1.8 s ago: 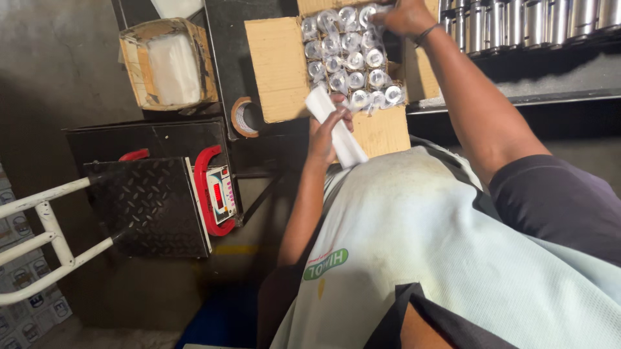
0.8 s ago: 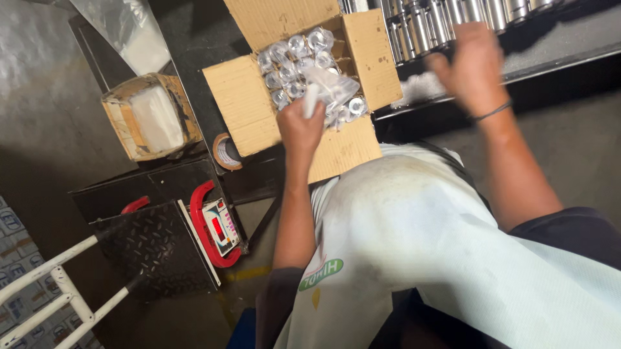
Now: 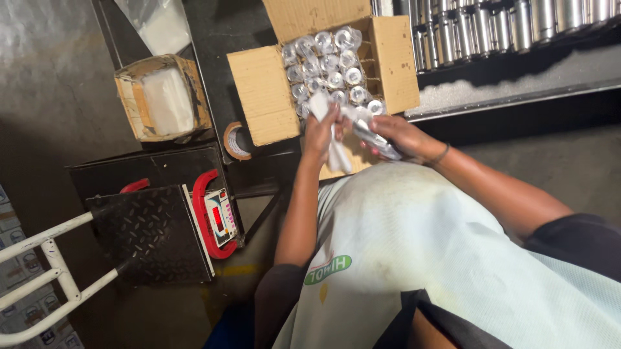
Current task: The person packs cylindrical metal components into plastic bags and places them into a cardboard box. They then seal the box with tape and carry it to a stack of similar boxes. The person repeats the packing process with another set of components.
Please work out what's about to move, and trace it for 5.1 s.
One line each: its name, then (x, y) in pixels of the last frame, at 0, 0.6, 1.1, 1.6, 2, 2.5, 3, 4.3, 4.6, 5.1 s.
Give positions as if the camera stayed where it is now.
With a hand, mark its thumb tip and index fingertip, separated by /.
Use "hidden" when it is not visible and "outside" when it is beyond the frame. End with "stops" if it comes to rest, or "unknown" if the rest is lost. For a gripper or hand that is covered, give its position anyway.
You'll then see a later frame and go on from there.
folded bundle of plastic bags: (330, 132) (331, 137) (331, 142) (333, 126) (351, 91) (344, 103) (354, 100) (328, 139) (330, 127) (351, 123)
metal cylinder: (376, 141) (369, 70) (377, 81) (373, 89) stops
metal cylinder: hidden hidden hidden hidden hidden (537, 12) (470, 59) (369, 69) stops
small clear plastic bag: (357, 121) (370, 69) (377, 80) (374, 88) hidden hidden hidden hidden hidden hidden
small clear plastic bag: hidden hidden hidden hidden (369, 101) (362, 92) (380, 83) (368, 65) (370, 71) (370, 71)
left hand: (337, 105)/(343, 110) (334, 110)/(336, 117) (334, 115)/(335, 120) (325, 108)/(332, 95) (366, 97)/(359, 98) (355, 105)/(348, 100) (366, 92)/(361, 98) (330, 117)/(332, 112) (329, 109)/(332, 99) (374, 107)/(367, 109)
right hand: (373, 123)/(364, 126) (370, 68)/(372, 62) (374, 105)/(368, 81) (349, 105)/(354, 94) (373, 111)/(374, 93) (483, 48)/(518, 14) (484, 55)/(476, 69) (366, 86)/(370, 58) (351, 100)/(358, 85) (380, 115)/(373, 82)

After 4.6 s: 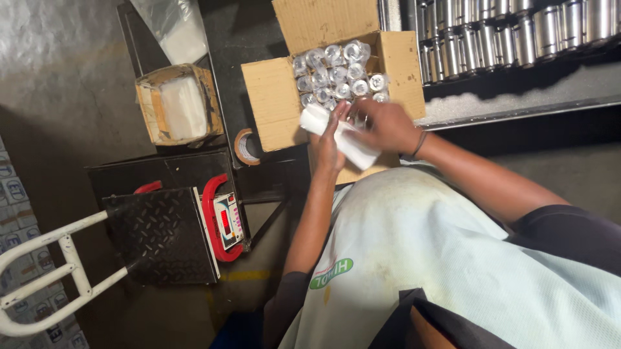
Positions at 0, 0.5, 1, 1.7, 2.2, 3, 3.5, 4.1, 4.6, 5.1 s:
folded bundle of plastic bags: (338, 136) (358, 132) (350, 104) (338, 142) (347, 141) (358, 124) (354, 120) (358, 103) (363, 111) (369, 118)
metal cylinder: hidden hidden hidden hidden hidden hidden hidden outside (386, 108) (381, 113)
small clear plastic bag: hidden (383, 129) (371, 89) (364, 62) (375, 59) (373, 63) (373, 63) hidden hidden hidden
small clear plastic bag: hidden hidden hidden hidden hidden (381, 126) (389, 110) (381, 78) (376, 98) (373, 108)
left hand: (337, 118)/(340, 108) (381, 117)/(374, 119) (363, 102)/(357, 109) (334, 109)/(340, 121) (351, 124)/(357, 118) (369, 107)/(368, 106) (369, 104)/(366, 107) (368, 98)/(363, 96) (372, 101)/(376, 104) (380, 117)/(382, 122)
right hand: (358, 110)/(366, 96) (386, 125)/(380, 93) unknown

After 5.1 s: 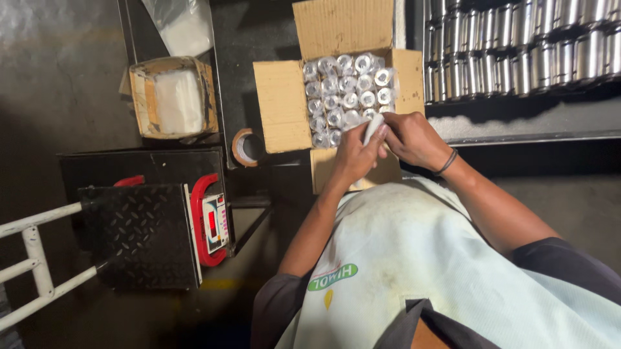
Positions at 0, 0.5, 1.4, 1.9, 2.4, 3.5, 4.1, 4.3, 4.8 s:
cardboard box with dividers: (349, 99) (349, 99) (349, 99) (349, 99) (349, 99) (331, 137) (330, 141) (330, 142) (340, 140)
folded bundle of plastic bags: (373, 130) (339, 146) (325, 166) (309, 172) (304, 176) (271, 132) (309, 142) (306, 149) (313, 159)
metal cylinder: (385, 126) (378, 130) (388, 58) (387, 58) (386, 59) (386, 59) hidden hidden hidden
small clear plastic bag: (377, 121) (372, 129) (388, 59) (387, 59) (386, 59) (386, 59) hidden hidden hidden
left hand: (383, 129)/(384, 135) (350, 120)/(355, 123) (331, 141)/(335, 149) (316, 167)/(308, 170) (311, 176)/(304, 170) (303, 146)/(250, 118) (311, 142)/(318, 122) (324, 140)/(322, 113) (331, 137)/(326, 123)
right hand: (388, 126)/(383, 115) (378, 121)/(370, 105) (382, 64)/(392, 43) (347, 53)/(367, 37) (325, 45)/(336, 27) (368, 119)/(389, 81) (341, 163)/(338, 134) (352, 158)/(362, 125) (352, 155)/(342, 110)

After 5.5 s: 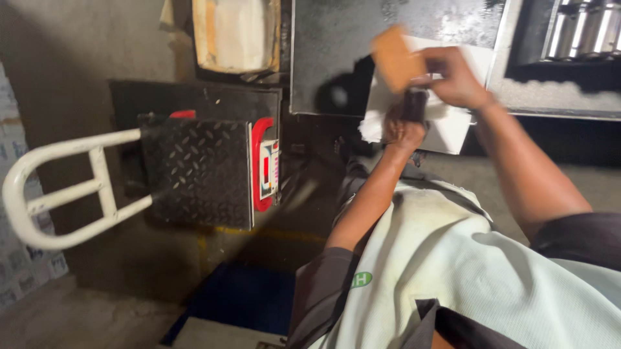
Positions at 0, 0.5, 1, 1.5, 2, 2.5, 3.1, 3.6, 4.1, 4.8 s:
cardboard box with dividers: (427, 97) (427, 97) (427, 97) (427, 97) (427, 97) (427, 97) (427, 97) (427, 97) (427, 97) (386, 108)
folded bundle of plastic bags: (388, 124) (377, 124) (387, 124) (379, 125) (397, 127) (385, 183) (380, 165) (332, 169) (342, 162) (361, 181)
brown tape roll: (398, 60) (434, 86) (436, 85) (433, 85) (413, 123) (394, 183) (398, 180) (393, 158) (322, 90) (317, 83)
left hand: (432, 109)/(431, 81) (422, 118)/(425, 87) (426, 118)/(425, 90) (424, 120)/(420, 100) (437, 113)/(406, 102) (412, 175)/(398, 160) (403, 147)/(402, 142) (347, 168)/(342, 165) (349, 148)/(351, 144) (366, 179)/(358, 171)
right hand: (404, 87)/(397, 64) (436, 89)/(441, 69) (438, 71)/(432, 62) (436, 77)/(436, 63) (405, 46)/(415, 36) (373, 50)/(397, 40) (387, 152)/(387, 145) (376, 154)/(386, 156) (339, 121)/(336, 111) (403, 32)/(385, 45)

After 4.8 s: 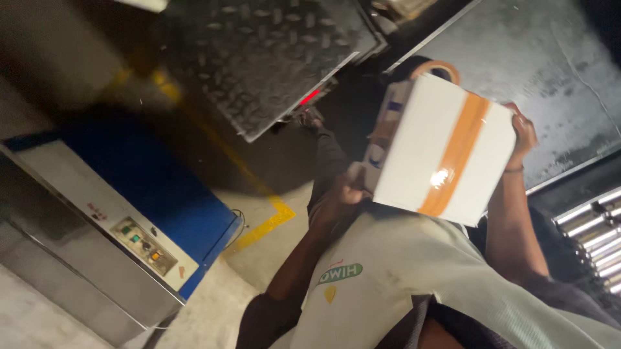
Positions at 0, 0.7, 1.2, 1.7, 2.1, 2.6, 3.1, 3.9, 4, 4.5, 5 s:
cardboard box with dividers: (441, 150) (307, 45) (285, 46) (324, 93) (360, 274) outside outside outside outside outside outside
folded bundle of plastic bags: (357, 176) (262, 151) (198, 65) (318, 203) (382, 276) (438, 341) outside outside outside outside outside
left hand: (364, 180)/(361, 166) (261, 120)/(255, 119) (203, 53)/(209, 43) (305, 143)/(303, 136) (377, 273)/(378, 264) (424, 346)/(422, 336) outside outside outside outside outside
right hand: (512, 112)/(488, 104) outside/(366, 0) outside (290, 27)/(283, 33) (309, 267)/(313, 268) outside outside outside outside outside outside

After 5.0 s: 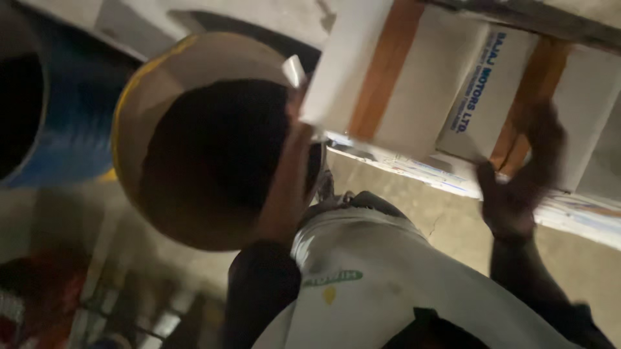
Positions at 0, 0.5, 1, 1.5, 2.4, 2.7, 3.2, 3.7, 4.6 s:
folded bundle of plastic bags: (294, 72) (274, 129) (422, 209) (465, 208) outside outside outside outside outside
left hand: (295, 83)/(304, 76) (290, 117)/(292, 112) (416, 216)/(417, 206) (466, 223)/(452, 212) outside outside outside outside outside
right hand: (465, 159)/(505, 127) (409, 204)/(414, 195) (434, 305)/(429, 304) (454, 345)/(449, 339) outside outside outside outside outside

